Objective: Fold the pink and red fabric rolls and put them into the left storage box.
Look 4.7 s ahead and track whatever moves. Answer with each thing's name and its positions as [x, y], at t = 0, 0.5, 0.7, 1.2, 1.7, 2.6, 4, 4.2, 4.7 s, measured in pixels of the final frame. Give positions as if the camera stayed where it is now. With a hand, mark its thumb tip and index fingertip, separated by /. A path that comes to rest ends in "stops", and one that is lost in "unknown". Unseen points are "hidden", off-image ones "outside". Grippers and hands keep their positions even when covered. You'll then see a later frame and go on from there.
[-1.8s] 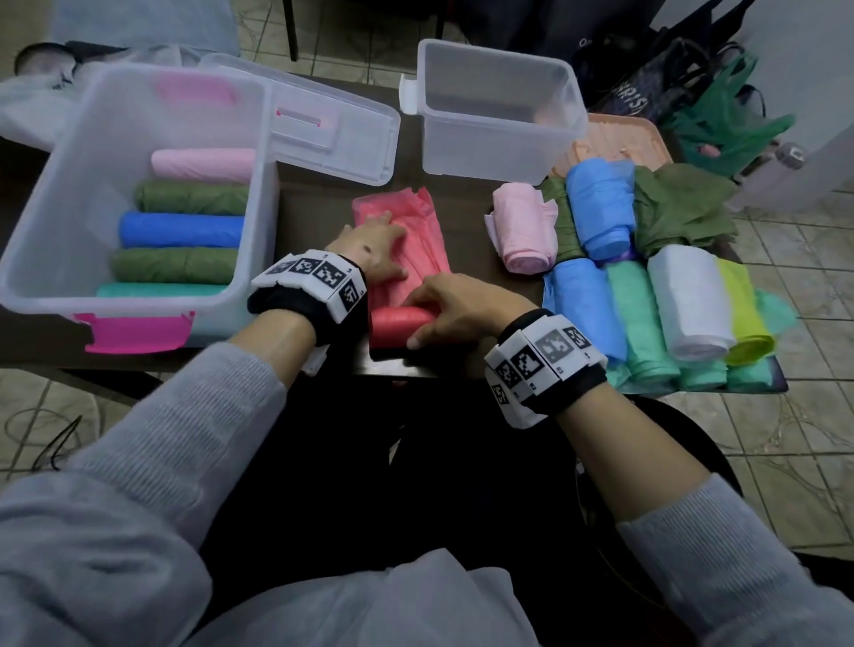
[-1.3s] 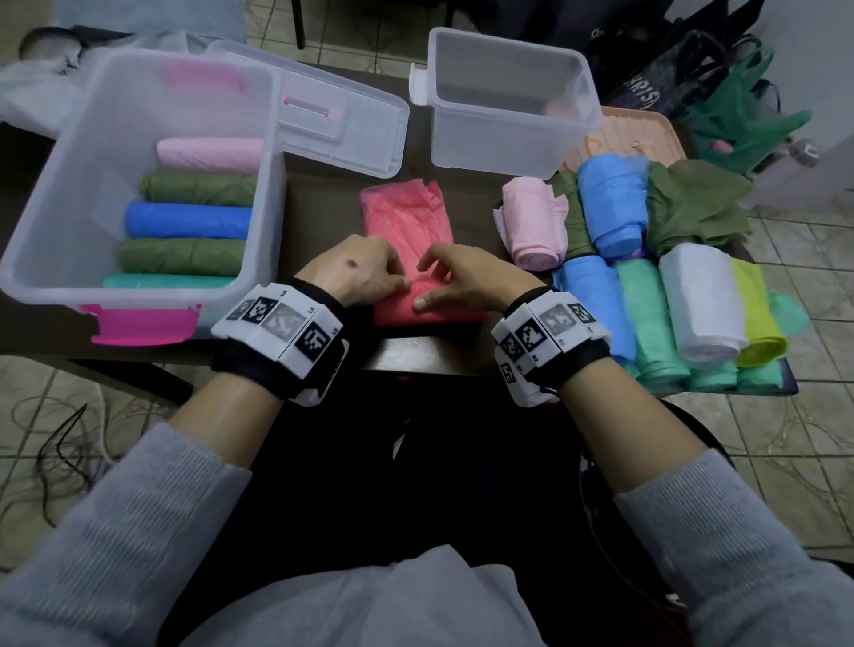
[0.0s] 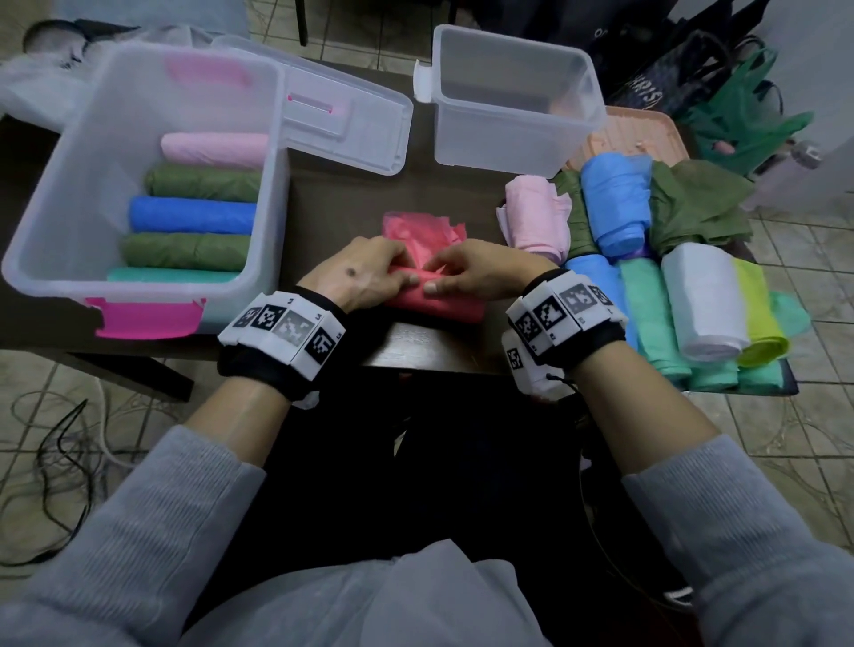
red fabric roll: [430, 271] [418, 265] [420, 264] [424, 278] [413, 273] [190, 106] [161, 262] stops
clear storage box with pink latches: [160, 189] [160, 189] [160, 189] [160, 189] [160, 189] [160, 189] [149, 169] [161, 176] [179, 188]
left hand: [417, 274]/[413, 274] [415, 252]/[402, 255] [417, 250]/[401, 246] [414, 253]/[412, 257] [413, 247]/[414, 256] outside/[45, 222] outside/[18, 205] outside/[25, 197] [20, 175]/[63, 191]
right hand: [421, 289]/[426, 280] [419, 274]/[432, 265] [423, 311]/[431, 259] [421, 281]/[428, 279] [392, 293]/[419, 266] [168, 80]/[195, 125] [168, 182]/[120, 121] [243, 165]/[245, 158] [261, 164]/[248, 181]

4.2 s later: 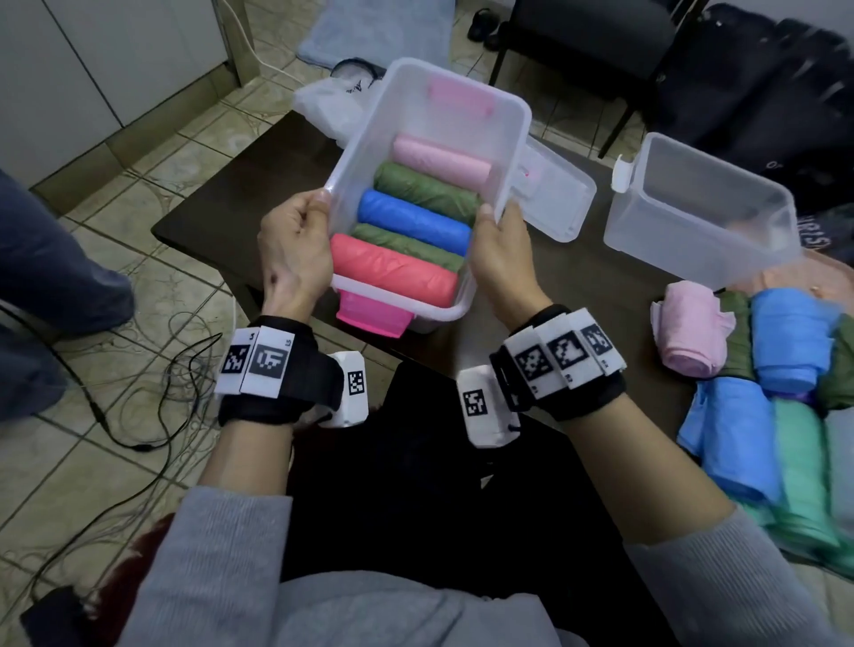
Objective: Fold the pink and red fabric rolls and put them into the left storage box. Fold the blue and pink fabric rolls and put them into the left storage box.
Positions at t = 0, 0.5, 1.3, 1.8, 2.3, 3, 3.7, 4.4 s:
light blue fabric roll: [737, 438] [737, 438] [737, 438] [724, 433] [608, 380] [605, 344] [590, 333] [604, 336]
left hand: [314, 185]/[325, 184] [336, 171]/[344, 186] [617, 263]/[611, 226] [585, 359]/[569, 318] [552, 336]/[553, 310] [612, 333]/[573, 324] [563, 280]/[519, 285] [581, 283]/[577, 271]
right hand: [483, 207]/[479, 201] [486, 208]/[468, 218] [705, 332]/[697, 328] [699, 412]/[751, 387] [578, 351]/[616, 326] [597, 328]/[603, 337] [582, 375]/[563, 324] [567, 396]/[554, 354]

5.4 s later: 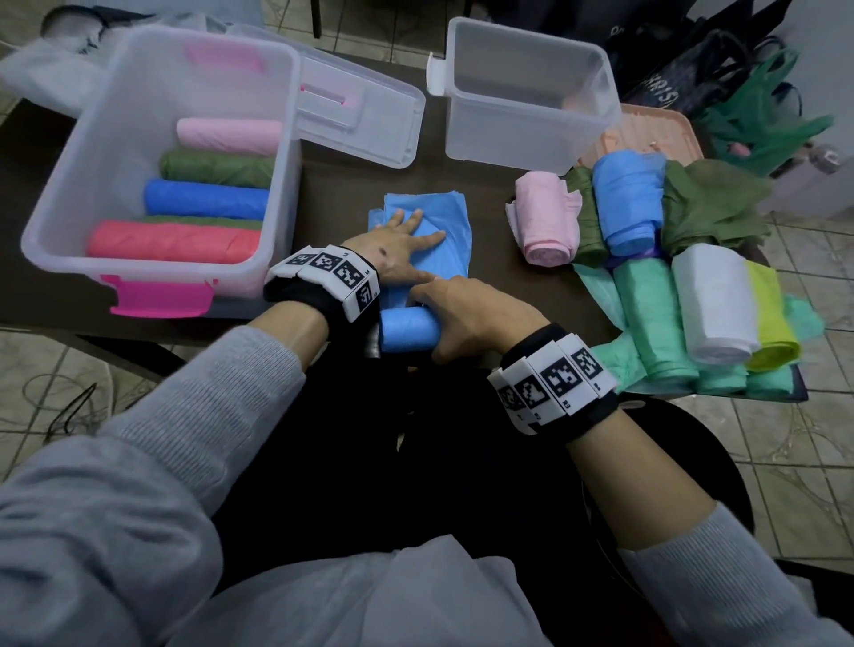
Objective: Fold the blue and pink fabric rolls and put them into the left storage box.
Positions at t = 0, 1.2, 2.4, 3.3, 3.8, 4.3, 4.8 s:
light blue fabric roll: [420, 287] [425, 268] [431, 252] [431, 255] [425, 267] [440, 286] [430, 284]
left hand: [440, 276]/[442, 228] [421, 281]/[422, 280] [428, 273]/[428, 252] [425, 246]/[421, 242] [417, 261]/[418, 250] [409, 250]/[409, 263] [413, 255]/[418, 243]
right hand: [428, 352]/[411, 314] [413, 311]/[420, 275] [436, 294]/[437, 253] [438, 307]/[437, 250] [434, 293]/[445, 258] [415, 305]/[444, 268] [399, 304]/[435, 281]

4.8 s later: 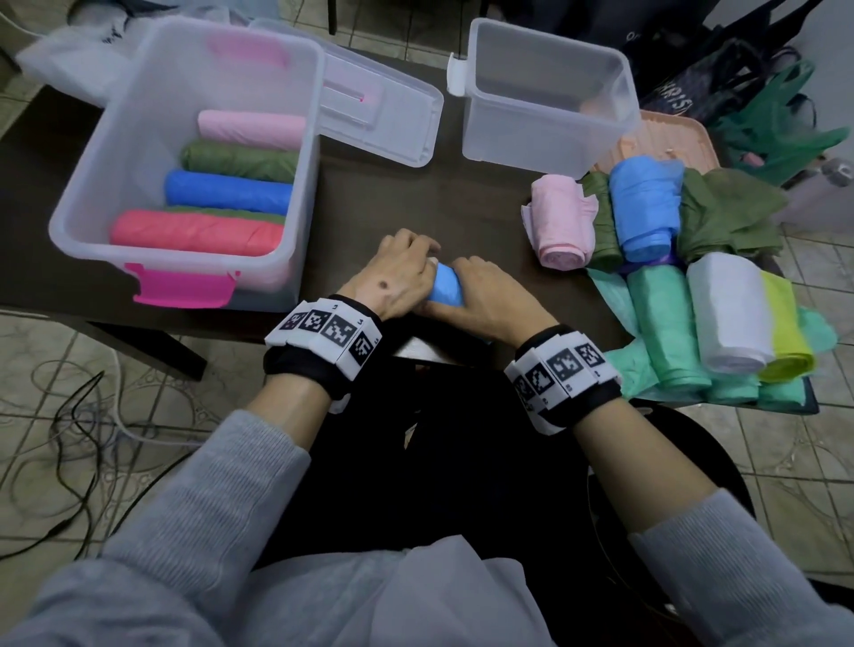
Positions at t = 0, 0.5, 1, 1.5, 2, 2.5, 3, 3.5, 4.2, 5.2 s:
light blue fabric roll: [444, 284] [433, 238] [202, 78] [202, 186] [200, 211] [153, 210] [154, 214] [206, 201] stops
clear storage box with pink latches: [199, 163] [199, 163] [199, 163] [216, 163] [188, 147] [191, 146] [197, 149] [216, 162] [221, 165] [201, 167]
left hand: [430, 254]/[434, 243] [408, 108]/[408, 58] [56, 154]/[49, 144] [70, 147]/[120, 197] [44, 158]/[82, 219] [37, 160]/[87, 216] [44, 151]/[98, 203] [53, 141]/[100, 203] [71, 139]/[71, 135] [456, 291]/[433, 246]
right hand: [414, 302]/[450, 281] [397, 203]/[419, 235] [169, 55]/[237, 91] [169, 199]/[223, 171] [153, 190]/[207, 195] [127, 226]/[155, 170] [134, 244]/[141, 178] [285, 121]/[334, 105] [299, 131]/[301, 148] [528, 208]/[543, 186]

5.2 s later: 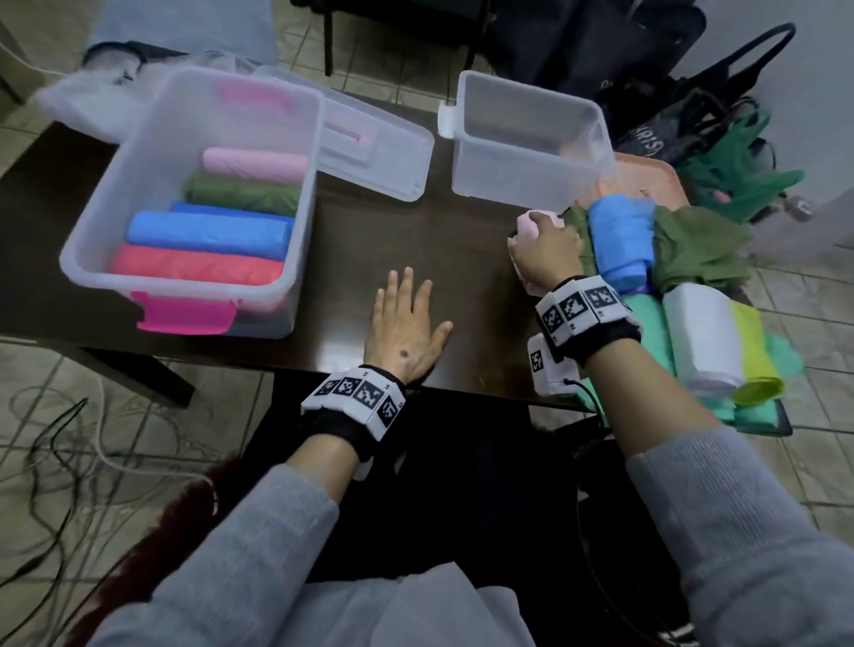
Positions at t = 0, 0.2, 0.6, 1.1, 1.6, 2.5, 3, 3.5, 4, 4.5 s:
pink fabric roll: [534, 240] [534, 242] [502, 259] [453, 277] [468, 304] [452, 297] [454, 291] [452, 273] [444, 294] [439, 291]
left hand: [447, 318]/[424, 275] [446, 319]/[426, 275] [447, 318]/[426, 274] [444, 315]/[419, 272] [423, 278]/[414, 259] [437, 255]/[406, 257] [449, 282]/[442, 267] [443, 205]/[435, 184] [461, 295]/[467, 265] [462, 291]/[466, 253]
right hand: [514, 240]/[527, 220] [519, 238]/[538, 221] [494, 260]/[510, 231] [487, 250]/[442, 220] [494, 306]/[471, 274] [446, 349]/[437, 300] [450, 358]/[440, 322] [448, 356]/[424, 318] [444, 371]/[434, 325] [444, 358]/[429, 327]

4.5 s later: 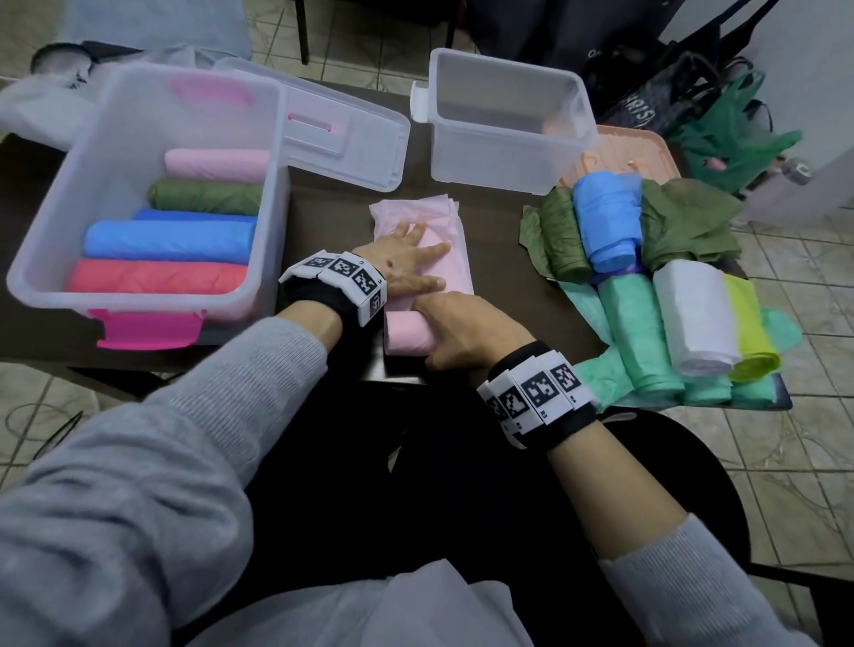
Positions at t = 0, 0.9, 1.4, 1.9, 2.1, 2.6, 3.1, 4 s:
pink fabric roll: [419, 284] [415, 293] [415, 289] [418, 274] [416, 271] [415, 267] [417, 270] [428, 280]
left hand: [445, 283]/[448, 242] [439, 284]/[446, 244] [433, 278]/[441, 230] [413, 303]/[413, 302] [405, 307]/[415, 296] [402, 281]/[410, 271] [406, 341]/[411, 288] [409, 314]/[418, 282]
right hand: [428, 354]/[413, 322] [418, 362]/[415, 327] [405, 375]/[417, 319] [404, 341]/[408, 306] [404, 333]/[417, 301] [448, 317]/[425, 277] [432, 332]/[428, 289] [434, 320]/[430, 306]

